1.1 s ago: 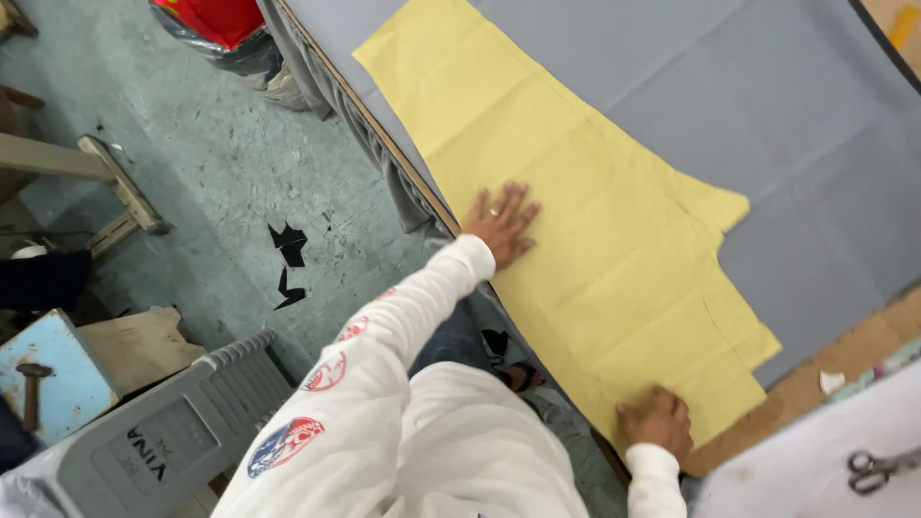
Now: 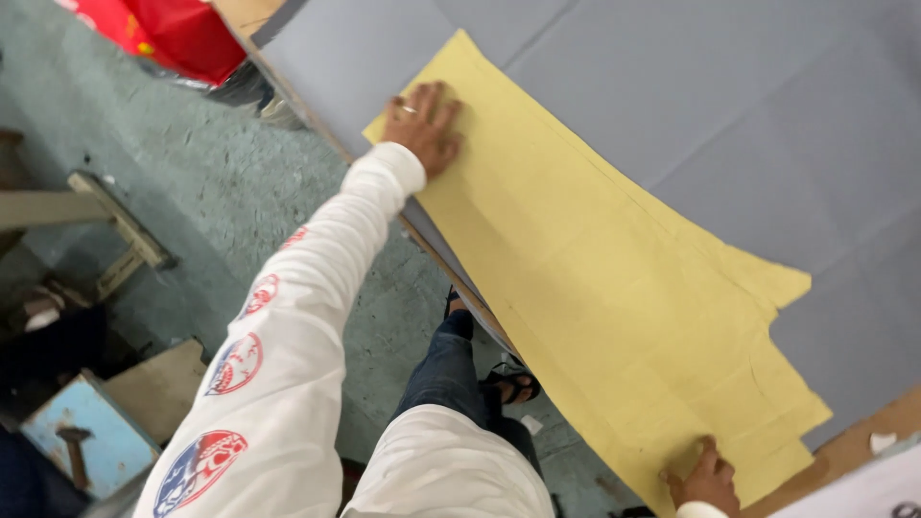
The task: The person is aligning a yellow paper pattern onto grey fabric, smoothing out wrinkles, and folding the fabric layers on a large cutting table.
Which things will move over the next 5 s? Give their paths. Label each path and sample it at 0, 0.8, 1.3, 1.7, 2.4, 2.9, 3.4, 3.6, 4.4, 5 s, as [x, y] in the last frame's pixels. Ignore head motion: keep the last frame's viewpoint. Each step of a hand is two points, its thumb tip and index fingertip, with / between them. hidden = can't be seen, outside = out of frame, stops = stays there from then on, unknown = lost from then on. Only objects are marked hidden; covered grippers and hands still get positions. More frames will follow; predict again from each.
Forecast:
yellow paper pattern: [612, 288] [595, 269] [637, 294] [651, 335] [679, 369] [685, 372] [708, 399] [711, 401] [689, 362] [669, 331]
grey fabric: [705, 129] [705, 129] [705, 129] [705, 129] [705, 129] [705, 129] [705, 129] [850, 378] [853, 343] [856, 341]
left hand: [459, 138]/[454, 96] [547, 177]/[560, 134] [635, 335]/[666, 308] [632, 425]/[681, 396] [634, 414]/[690, 411] [638, 419]/[694, 413] [694, 460]/[697, 440] [695, 463]/[688, 446] [683, 457]/[678, 433] [662, 426]/[660, 395]
right hand: [661, 468]/[711, 432] [666, 469]/[713, 438] [673, 473]/[715, 435] [663, 473]/[708, 443] [688, 506]/[691, 513] [697, 487]/[699, 502] [698, 496]/[703, 500] [714, 515]/[714, 509] [689, 487]/[694, 491] [691, 495]/[694, 500]

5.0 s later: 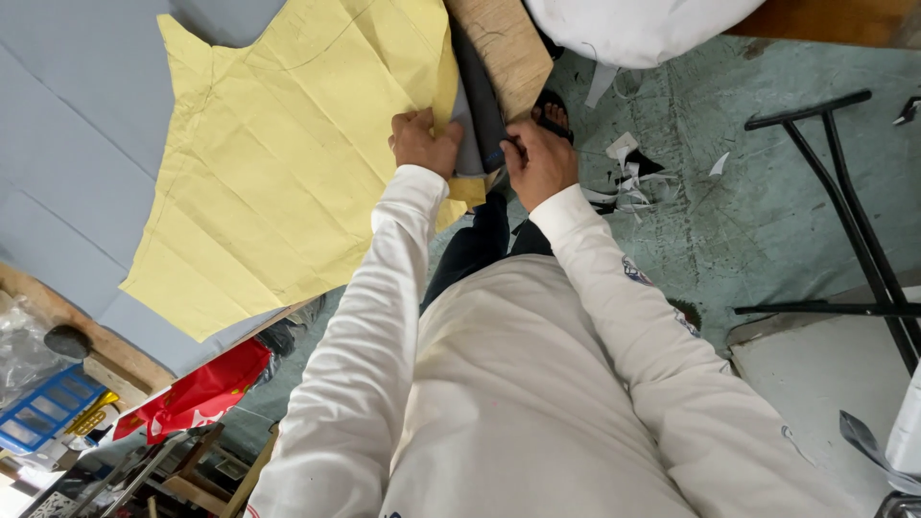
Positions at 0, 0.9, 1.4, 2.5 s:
yellow paper pattern: [295, 158] [283, 162] stops
grey fabric: [94, 129] [79, 146] [75, 146] [81, 153]
right hand: [502, 139]/[509, 135] [472, 155]/[473, 157] [501, 123]/[522, 108] [482, 134]/[486, 130]

